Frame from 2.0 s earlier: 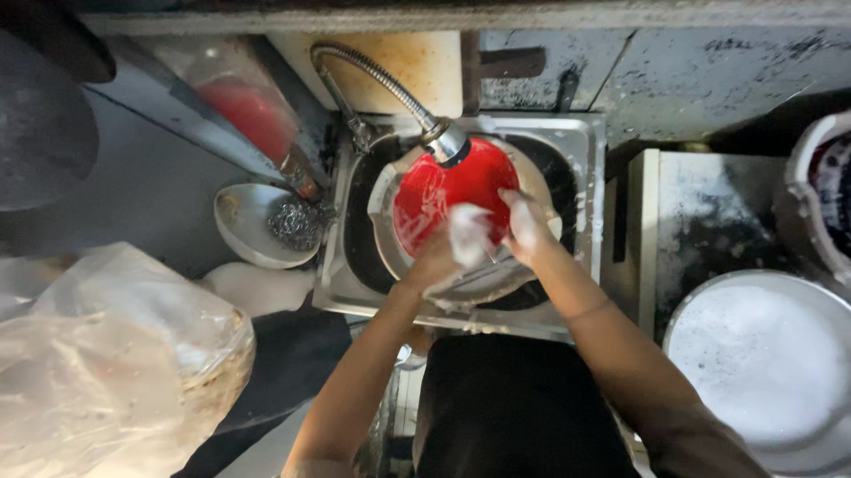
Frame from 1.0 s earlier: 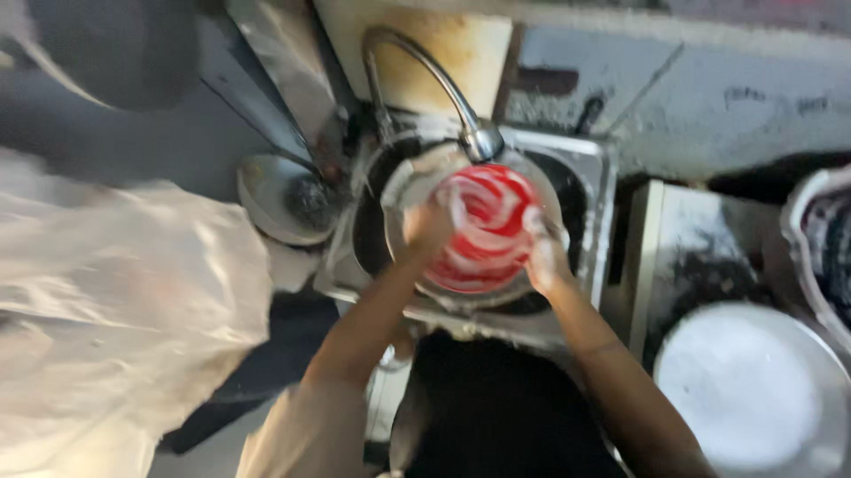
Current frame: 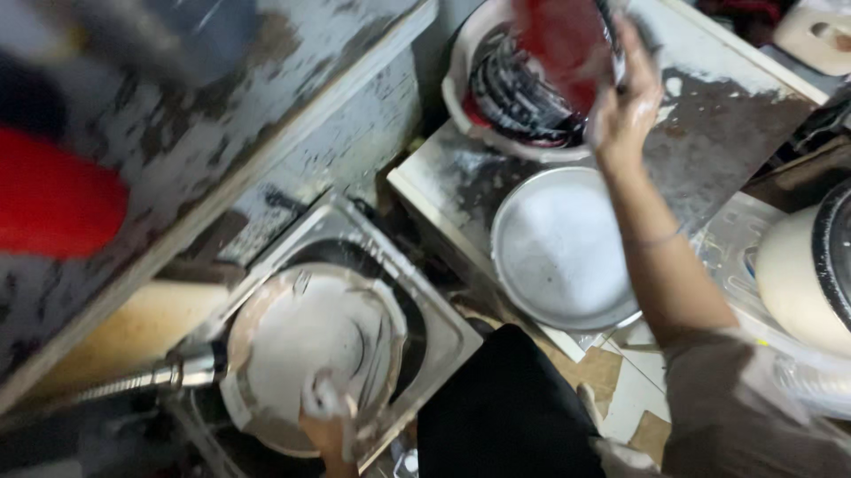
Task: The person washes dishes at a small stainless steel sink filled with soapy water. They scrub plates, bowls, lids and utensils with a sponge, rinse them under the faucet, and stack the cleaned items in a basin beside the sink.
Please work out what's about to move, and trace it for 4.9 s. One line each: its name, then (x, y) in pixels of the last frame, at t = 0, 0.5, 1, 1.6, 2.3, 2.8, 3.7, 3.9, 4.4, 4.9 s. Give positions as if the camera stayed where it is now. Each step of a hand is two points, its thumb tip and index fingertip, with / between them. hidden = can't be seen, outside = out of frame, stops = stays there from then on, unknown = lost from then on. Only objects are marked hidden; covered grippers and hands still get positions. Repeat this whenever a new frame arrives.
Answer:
red and black bowl: (565, 46) (556, 64) stops
red and black bowl: hidden hidden hidden (339, 311) (335, 311) (334, 314) (327, 312) (324, 312) (321, 336) (304, 330)
soapy pink sponge: (326, 396) (298, 366) (296, 362) (292, 359) (292, 358) (292, 357) (285, 355) (261, 352) (289, 331) (284, 318)
left hand: (331, 391)/(313, 369) (313, 367)/(298, 348) (299, 356)/(279, 346) (289, 354)/(275, 343) (289, 354)/(279, 344) (287, 353)/(280, 343) (279, 352)/(274, 344) (277, 354)/(266, 344) (281, 318)/(276, 312) (287, 308)/(284, 303)
right hand: (591, 80)/(603, 40) (353, 282)/(348, 258) (312, 319)/(303, 295) (345, 313)/(342, 289) (354, 317)/(362, 292) (348, 314)/(351, 297) (348, 304)/(339, 290) (347, 303)/(343, 289) (343, 322)/(326, 304) (325, 295)/(303, 285)

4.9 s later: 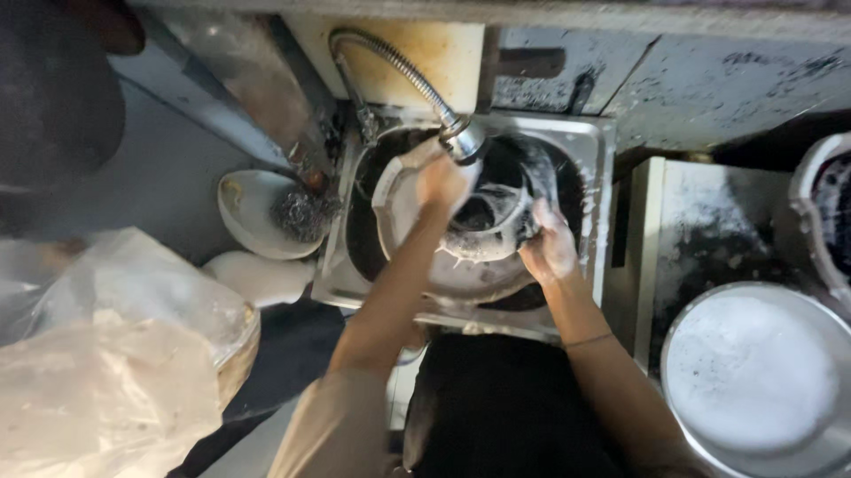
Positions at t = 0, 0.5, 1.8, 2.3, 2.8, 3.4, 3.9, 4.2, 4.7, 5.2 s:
red and black bowl: (492, 202) (479, 205) (451, 211) (482, 223) (490, 193) (627, 172) outside outside hidden hidden
red and black bowl: hidden hidden hidden hidden hidden (501, 220) (501, 220) (501, 220) (504, 207) (466, 219)
soapy pink sponge: (459, 175) (423, 160) (500, 203) (455, 186) (508, 234) (499, 248) (438, 227) (418, 222) (420, 211) (415, 202)
left hand: (470, 171)/(469, 165) (451, 158)/(455, 148) (475, 194)/(473, 184) (479, 185)/(473, 173) (497, 221)/(501, 206) (500, 260)/(506, 242) (449, 232)/(436, 205) (437, 225)/(407, 203) (443, 217)/(409, 183) (437, 202)/(412, 178)
right hand: (539, 196)/(527, 172) (536, 209)/(518, 191) (514, 205)/(499, 204) (524, 200)/(515, 201) (544, 187)/(541, 177) (710, 206)/(714, 187) outside (497, 228)/(498, 217) (509, 186)/(520, 176) (476, 222)/(470, 212)

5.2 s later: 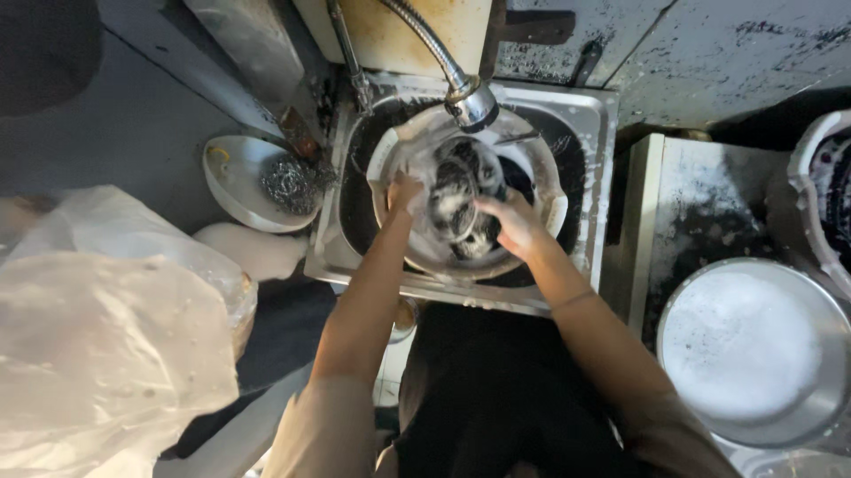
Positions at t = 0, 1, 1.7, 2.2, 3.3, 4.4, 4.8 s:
red and black bowl: (465, 197) (481, 173) (461, 174) (447, 203) (462, 197) outside hidden
soapy pink sponge: (410, 179) (484, 160) (388, 152) (430, 162) (481, 159) (417, 206) (425, 188)
left hand: (434, 179)/(407, 154) (494, 149)/(482, 137) (416, 143)/(422, 127) (476, 172)/(459, 163) (493, 164)/(487, 147) (423, 207)/(407, 186) (442, 188)/(416, 166)
right hand: (477, 199)/(470, 189) (521, 173)/(526, 147) (518, 162)/(501, 153) (502, 163)/(481, 173) (521, 160)/(503, 159) (527, 190)/(525, 172) (523, 187)/(539, 175)

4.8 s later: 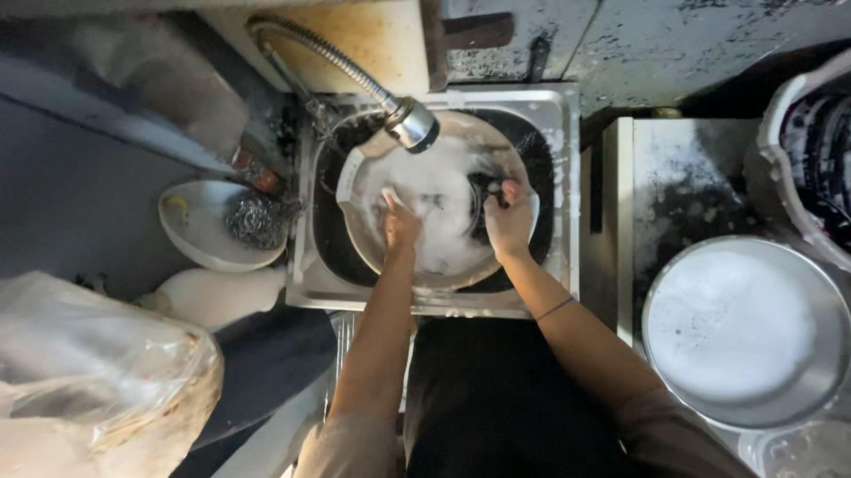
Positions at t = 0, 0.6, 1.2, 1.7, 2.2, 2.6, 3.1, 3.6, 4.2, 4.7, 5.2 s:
red and black bowl: (484, 206) (459, 198) (462, 193) (455, 207) (447, 209) (447, 213) (429, 183) (441, 199) (437, 210) (426, 209) (459, 198)
soapy pink sponge: (394, 202) (406, 199) (409, 206) (401, 193) (399, 192) (438, 179) (476, 182) (392, 141) (414, 224) (444, 174) (430, 170)
left hand: (412, 200)/(381, 180) (425, 196)/(394, 177) (419, 196)/(391, 186) (411, 176)/(385, 177) (411, 173)/(409, 169) (442, 160)/(436, 151) (462, 170)/(453, 158) (433, 146)/(413, 136) (424, 213)/(430, 211) (450, 178)/(443, 164) (449, 177)/(445, 166)
right hand: (489, 191)/(504, 176) (485, 184)/(484, 173) (475, 181)/(504, 152) (467, 200)/(504, 164) (450, 201)/(448, 186) (457, 208)/(452, 193) (483, 174)/(469, 162) (487, 185)/(464, 179) (469, 173)/(453, 179) (489, 173)/(476, 164) (492, 165)/(477, 162)

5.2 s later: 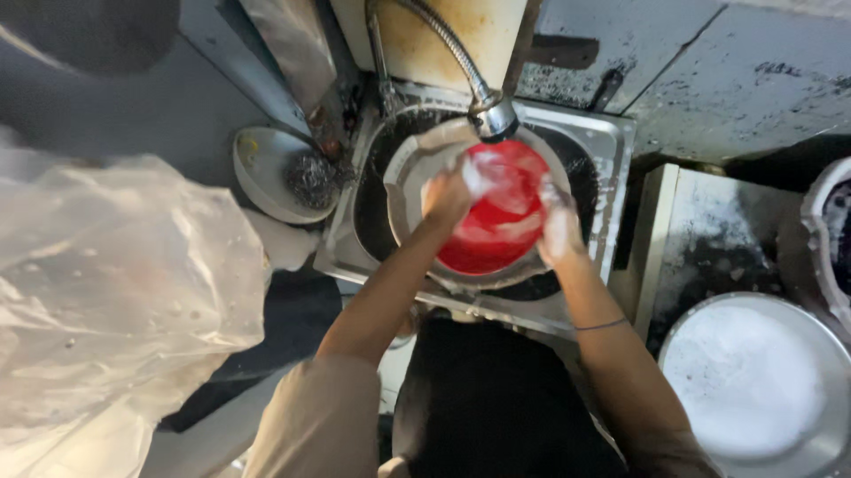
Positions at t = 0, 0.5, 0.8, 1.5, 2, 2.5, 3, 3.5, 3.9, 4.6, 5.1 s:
red and black bowl: (495, 208) (475, 206) (543, 158) outside outside outside outside outside hidden hidden hidden
soapy pink sponge: (475, 175) (509, 176) (478, 226) (666, 353) (691, 370) (649, 340) (649, 331) (661, 331) (692, 364) (620, 368) (674, 368)
left hand: (491, 186)/(490, 175) (514, 180)/(515, 166) (486, 246)/(501, 235) (656, 368)/(677, 365) (700, 393)/(699, 385) (660, 388)/(656, 387) (673, 381)/(690, 374) (618, 377)/(666, 369) (725, 364)/(709, 362) (679, 381)/(662, 367) (699, 390)/(714, 370)
right hand: (539, 182)/(523, 177) (540, 184)/(524, 176) (616, 183)/(617, 169) outside outside (689, 454)/(678, 439) (691, 449)/(680, 438) (698, 446)/(687, 433) (693, 445)/(686, 434) (716, 459)/(717, 445) outside

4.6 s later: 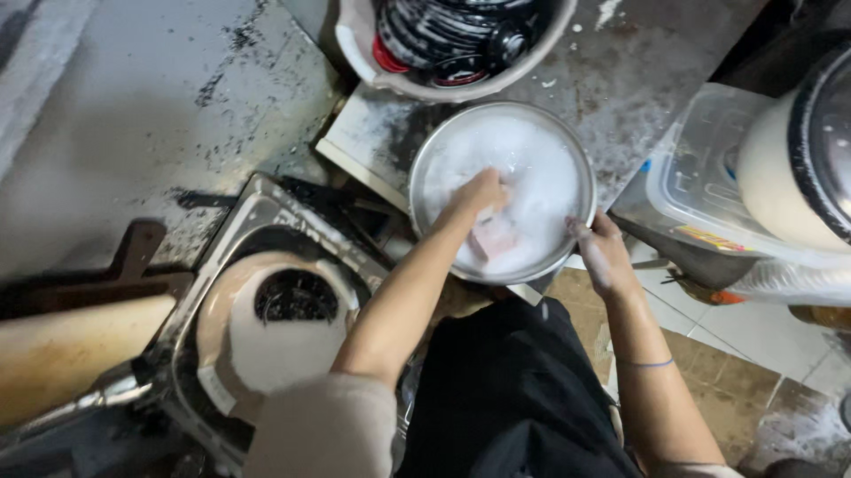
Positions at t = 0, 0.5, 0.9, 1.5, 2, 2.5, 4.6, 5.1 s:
red and black bowl: (295, 297) (295, 297) (289, 284) (298, 300) (273, 286) (270, 297) outside outside
soapy pink sponge: (492, 240) (507, 194) (316, 310) (268, 321) (238, 320) (206, 360) (297, 354) (347, 342)
left hand: (517, 198)/(507, 199) (525, 191)/(517, 164) (293, 295)/(308, 288) (256, 318)/(245, 323) (243, 308)/(236, 327) (188, 351)/(187, 333) (305, 343)/(287, 337) (345, 349)/(334, 328)
right hand: (572, 223)/(569, 207) (612, 208)/(631, 179) (323, 299)/(315, 270) (286, 302)/(278, 296) (265, 287)/(255, 279) (283, 276)/(273, 268) outside (285, 320)/(271, 279)

